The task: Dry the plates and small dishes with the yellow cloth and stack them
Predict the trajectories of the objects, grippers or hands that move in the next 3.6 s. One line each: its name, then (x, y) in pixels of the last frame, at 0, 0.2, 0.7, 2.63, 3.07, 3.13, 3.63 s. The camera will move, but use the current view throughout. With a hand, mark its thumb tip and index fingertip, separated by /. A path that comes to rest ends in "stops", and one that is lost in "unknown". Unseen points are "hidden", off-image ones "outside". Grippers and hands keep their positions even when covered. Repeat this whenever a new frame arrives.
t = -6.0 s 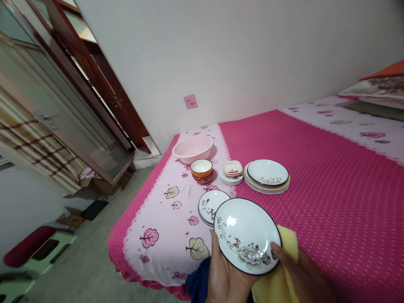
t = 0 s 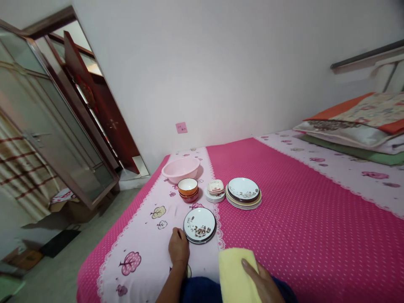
yellow cloth: (238, 274) (239, 273) (240, 211) (231, 220) (231, 218) (230, 218) (233, 216)
white plate with brown flower pattern: (199, 224) (199, 224) (199, 224) (198, 225) (200, 203) (201, 198) (218, 195)
left hand: (184, 228)/(182, 232) (184, 228)/(182, 232) (180, 229)/(183, 234) (183, 219)/(181, 225) (188, 199)/(189, 201) (192, 196)/(194, 197) (208, 194)/(213, 189)
right hand: (243, 257)/(239, 258) (245, 256)/(243, 256) (238, 195)/(240, 195) (227, 208)/(226, 206) (226, 208)/(225, 205) (226, 208)/(226, 204) (230, 202)/(227, 200)

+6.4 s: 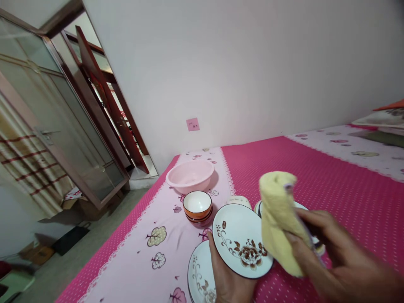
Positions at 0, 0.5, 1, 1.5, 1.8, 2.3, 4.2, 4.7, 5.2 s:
yellow cloth: hidden (249, 245) (252, 251) (253, 256) (253, 255) (278, 253) (249, 242) (239, 243) (246, 250)
white plate with brown flower pattern: (243, 241) (239, 249) (242, 257) (242, 257) (244, 255) (254, 248) (259, 231) (247, 228) (251, 234)
left hand: (212, 230)/(234, 217) (221, 231)/(243, 222) (230, 232)/(251, 228) (230, 231)/(254, 226) (228, 231)/(251, 228) (227, 232)/(247, 222) (222, 228)/(236, 213) (214, 229)/(229, 219) (221, 231)/(245, 227)

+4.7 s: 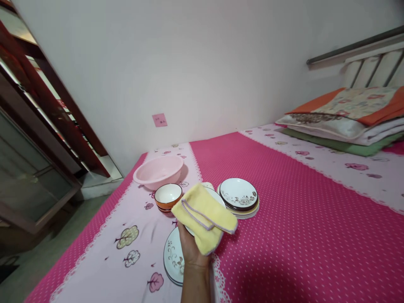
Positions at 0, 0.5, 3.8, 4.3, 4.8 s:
yellow cloth: (203, 217) (207, 219) hidden hidden (212, 218)
white plate with brown flower pattern: (208, 205) (212, 208) (229, 213) (211, 209) (221, 213)
left hand: (184, 212)/(195, 201) (189, 213)/(207, 204) (207, 212)/(223, 199) (190, 210)/(215, 201) unknown

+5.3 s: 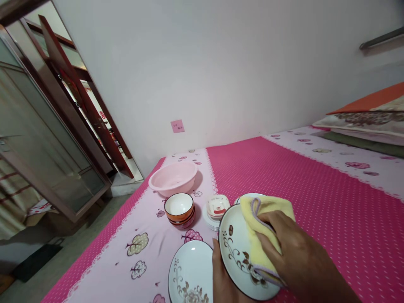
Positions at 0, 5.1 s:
white plate with brown flower pattern: (250, 252) (254, 264)
left hand: (222, 234)/(241, 224) (239, 258)/(238, 252)

